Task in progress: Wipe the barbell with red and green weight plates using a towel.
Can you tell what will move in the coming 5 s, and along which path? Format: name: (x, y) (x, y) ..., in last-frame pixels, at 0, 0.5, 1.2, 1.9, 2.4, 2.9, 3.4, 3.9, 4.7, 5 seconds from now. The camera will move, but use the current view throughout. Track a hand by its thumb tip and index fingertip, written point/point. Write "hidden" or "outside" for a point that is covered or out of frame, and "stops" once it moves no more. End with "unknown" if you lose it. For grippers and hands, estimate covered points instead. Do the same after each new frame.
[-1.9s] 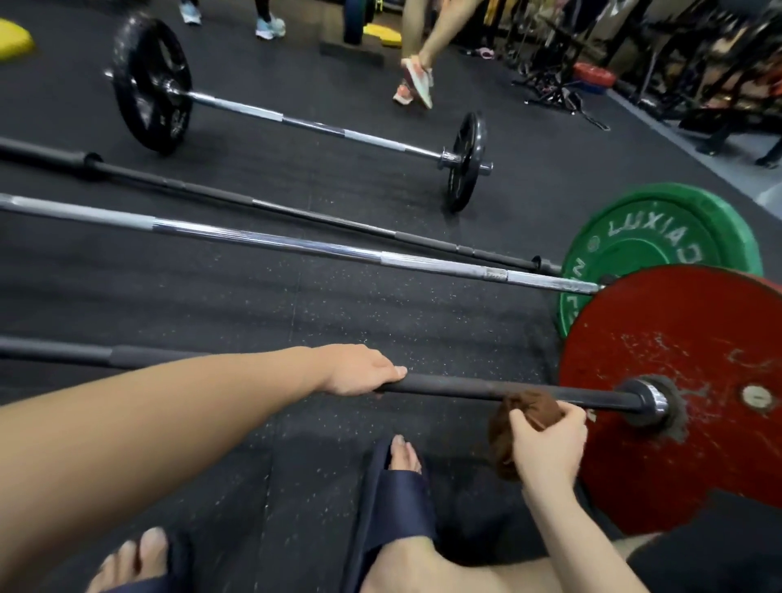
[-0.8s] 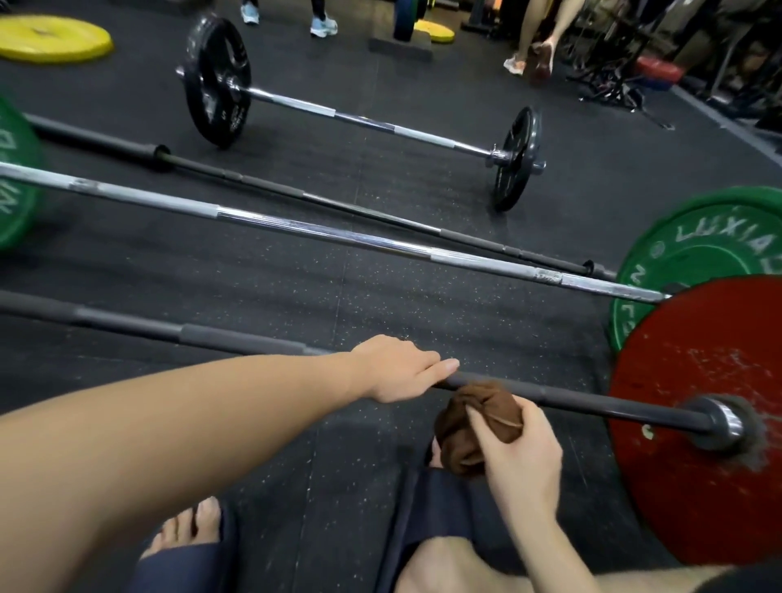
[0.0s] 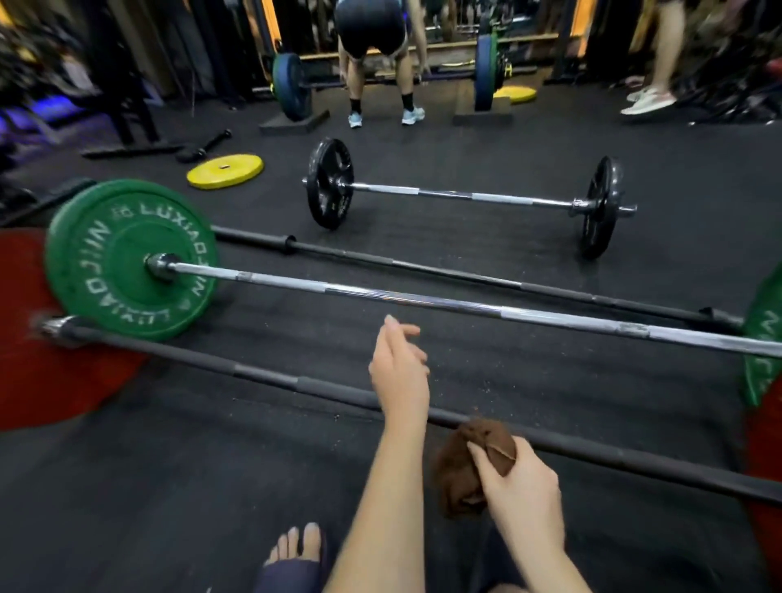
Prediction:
brown towel: (472, 462) (472, 448) (455, 438) (389, 417) (372, 423) (373, 421) (321, 399) (259, 382) (290, 395) (271, 388)
left hand: (388, 320)/(420, 336) (502, 454)/(474, 414) (446, 431)/(431, 421) (392, 410)/(373, 401) (353, 405)/(345, 405) (358, 403)/(351, 402) (325, 380)/(314, 385) (245, 360)/(243, 370) (277, 371)/(274, 378) (263, 363)/(259, 370)
right hand: (476, 435)/(489, 450) (501, 430)/(468, 436) (522, 400)/(529, 419) (490, 397)/(511, 433) (430, 386)/(447, 414) (375, 358)/(384, 382) (352, 372)/(370, 395) stops

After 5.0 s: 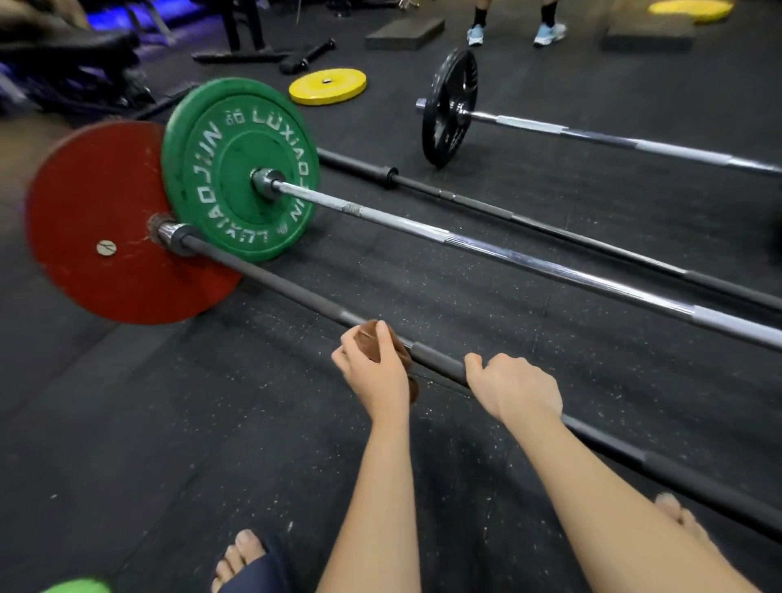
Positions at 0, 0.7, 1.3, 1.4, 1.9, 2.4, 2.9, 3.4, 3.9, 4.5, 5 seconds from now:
brown towel: (384, 352) (364, 345) (344, 334) (366, 346) (317, 319) (295, 308) (312, 318) (279, 303) (279, 297) (256, 286) (258, 285)
left hand: (378, 322)/(371, 327) (358, 316)/(353, 319) (344, 308)/(335, 307) (363, 322)/(354, 321) (316, 293)/(307, 293) (290, 285)/(282, 285) (312, 298)/(302, 299) (272, 268)/(261, 277) (265, 267)/(257, 269) (245, 262)/(236, 262) (247, 260)/(237, 263)
right hand: (484, 353)/(494, 388) (476, 350)/(483, 383) (416, 336)/(439, 365) (410, 324)/(428, 357) (382, 312)/(397, 351) (327, 299)/(338, 324) (325, 294)/(342, 325) stops

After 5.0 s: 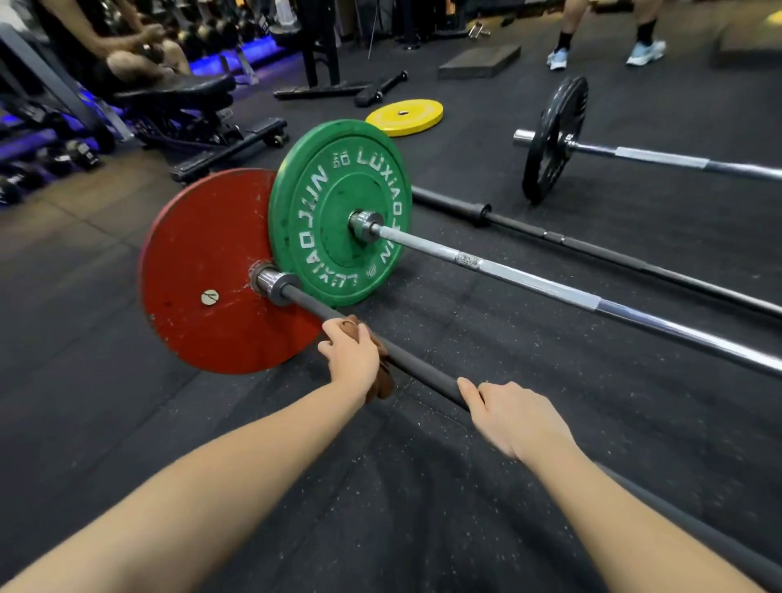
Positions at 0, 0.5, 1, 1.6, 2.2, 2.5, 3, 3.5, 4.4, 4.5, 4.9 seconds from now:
brown towel: (370, 353) (357, 347) (375, 356) (372, 352) (386, 361) (341, 334) (331, 328) (328, 327) (301, 303) (304, 305) (291, 305)
left hand: (360, 324)/(349, 327) (345, 317)/(334, 323) (361, 322)/(348, 322) (359, 320)/(340, 325) (371, 331)/(357, 334) (321, 306)/(308, 313) (319, 303)/(304, 308) (314, 306)/(299, 306) (297, 287)/(275, 282) (304, 289)/(283, 282) (293, 294)/(262, 286)
right hand: (466, 379)/(484, 413) (470, 382)/(487, 411) (462, 375)/(477, 407) (424, 357)/(446, 394) (424, 356)/(441, 394) (425, 358)/(447, 397) stops

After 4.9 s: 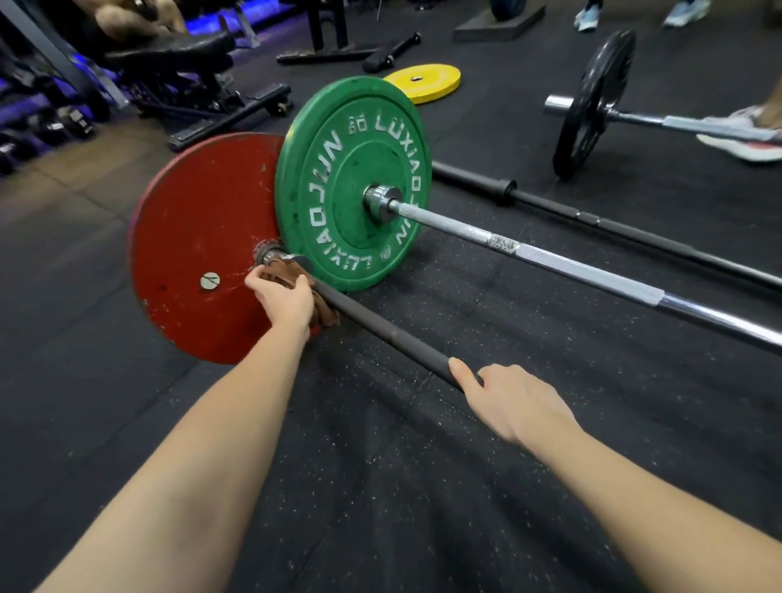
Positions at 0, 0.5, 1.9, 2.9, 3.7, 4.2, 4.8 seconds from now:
brown towel: (302, 292) (323, 227) (366, 309) (365, 291) (382, 301) (378, 300) (398, 313)
left hand: (303, 280)/(269, 270) (327, 249)/(319, 222) (384, 302)/(372, 285) (371, 285)/(372, 279) (393, 295)/(383, 291) (387, 297)/(377, 293) (400, 290)/(391, 294)

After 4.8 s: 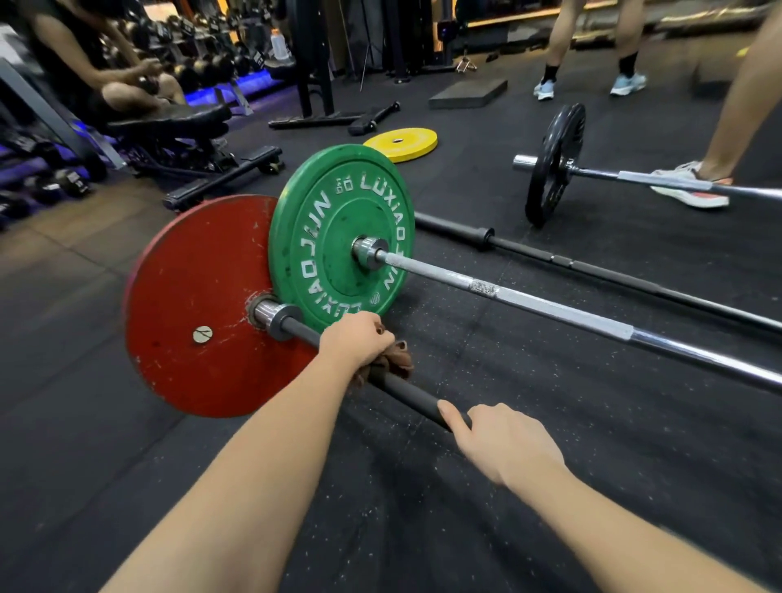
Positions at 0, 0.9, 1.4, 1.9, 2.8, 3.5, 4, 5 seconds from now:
brown towel: (387, 357) (397, 365) (418, 375) (435, 379) (484, 408) (507, 422) (503, 416) (507, 423)
left hand: (389, 335)/(380, 340) (412, 358)/(396, 348) (438, 384)/(419, 367) (445, 384)/(432, 368) (497, 415)/(475, 400) (523, 429)/(503, 413) (513, 417)/(497, 408) (521, 425)/(503, 410)
right hand: (447, 401)/(476, 444) (444, 402)/(475, 444) (443, 403)/(477, 443) (444, 403)/(479, 441) (486, 457)/(525, 447) (576, 511)/(620, 505) (577, 512)/(628, 508) (635, 535)/(663, 530)

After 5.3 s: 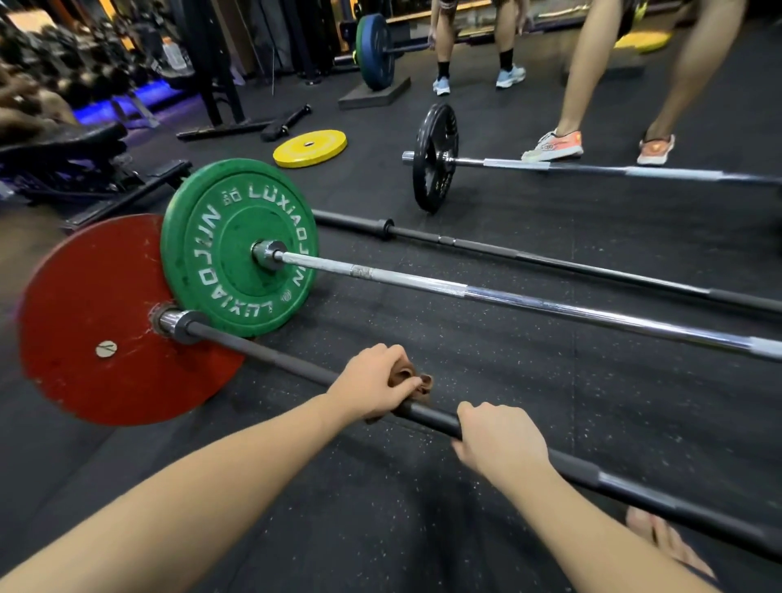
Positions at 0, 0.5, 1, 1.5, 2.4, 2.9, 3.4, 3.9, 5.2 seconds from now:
brown towel: (406, 383) (376, 376) (392, 381) (459, 408) (439, 402) (517, 429) (485, 426) (463, 406) (576, 447)
left hand: (418, 381)/(402, 374) (387, 367)/(371, 364) (403, 373)/(387, 367) (476, 398)/(462, 382) (453, 404)/(447, 390) (539, 426)/(523, 418) (498, 409)/(491, 409) (477, 406)/(462, 398) (590, 440)/(577, 431)
right hand: (449, 428)/(464, 418) (448, 428)/(467, 420) (458, 438)/(480, 419) (499, 454)/(530, 452) (566, 479)/(583, 459) (579, 476)/(592, 472) (584, 480)/(601, 481) (582, 480)/(602, 480) (623, 497)/(634, 482)

